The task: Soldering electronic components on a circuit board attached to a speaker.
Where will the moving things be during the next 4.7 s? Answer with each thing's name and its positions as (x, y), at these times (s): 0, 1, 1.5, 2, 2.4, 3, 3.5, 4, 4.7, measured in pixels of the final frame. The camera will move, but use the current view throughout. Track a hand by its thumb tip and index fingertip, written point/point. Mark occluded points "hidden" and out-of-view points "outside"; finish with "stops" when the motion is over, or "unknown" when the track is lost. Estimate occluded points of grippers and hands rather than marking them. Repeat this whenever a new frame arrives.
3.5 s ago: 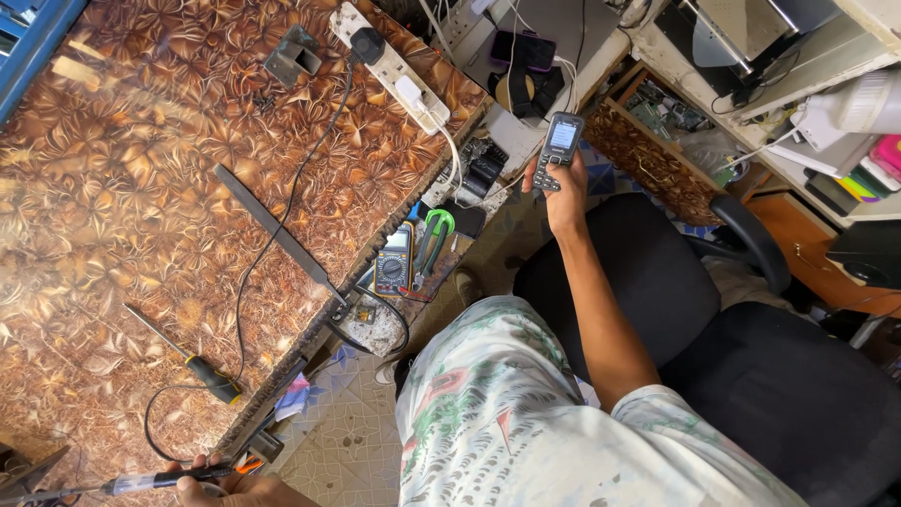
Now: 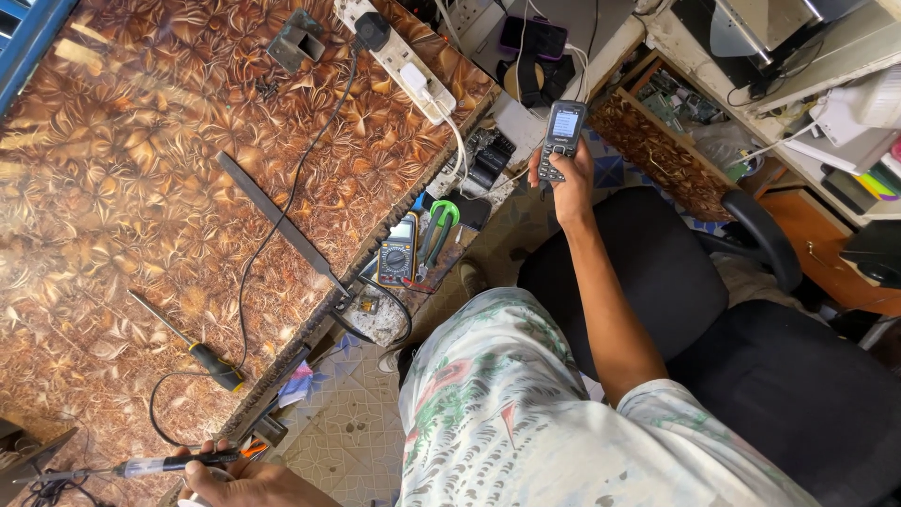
soldering iron with black handle: hidden (143, 464) (144, 488) (134, 503) (93, 477) outside outside outside outside
white spool of solder wire: hidden (202, 501) outside outside outside outside outside outside outside
black keypad mobile phone: (560, 139) (542, 159) (522, 141) (524, 122) hidden hidden hidden hidden hidden
right hand: (551, 155)/(548, 130) (531, 170)/(533, 167) (514, 150)/(525, 140) (516, 124)/(535, 129) (528, 139)/(528, 134) (85, 473)/(66, 488) outside outside outside

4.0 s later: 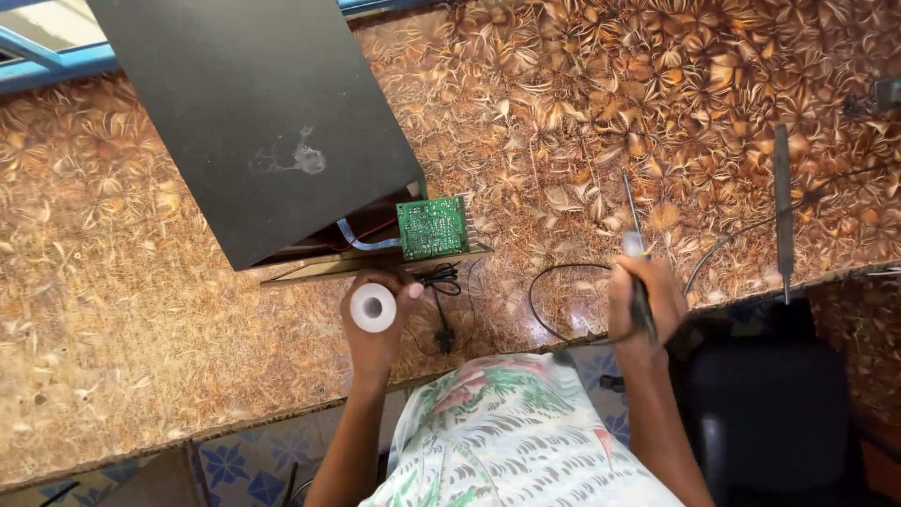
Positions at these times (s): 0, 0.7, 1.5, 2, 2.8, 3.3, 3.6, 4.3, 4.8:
soldering iron with black handle: (633, 253) (614, 291) (608, 251) (689, 264) (555, 269) (559, 252) (520, 246) stops
white spool of solder wire: (373, 307) (414, 331) (362, 336) (303, 325) (344, 311) (337, 284) stops
left hand: (424, 288)/(405, 295) (453, 307)/(436, 315) (398, 297)/(392, 311) (345, 289)/(326, 301) (378, 279)/(366, 292) (362, 246)/(356, 264) (367, 246)/(359, 263) stops
right hand: (628, 285)/(641, 279) (582, 339)/(586, 308) (566, 277)/(568, 283) (675, 336)/(670, 255) (533, 302)/(529, 293) (516, 285)/(520, 272) (488, 275)/(488, 263) (492, 264)/(489, 256) (494, 266)/(489, 258)

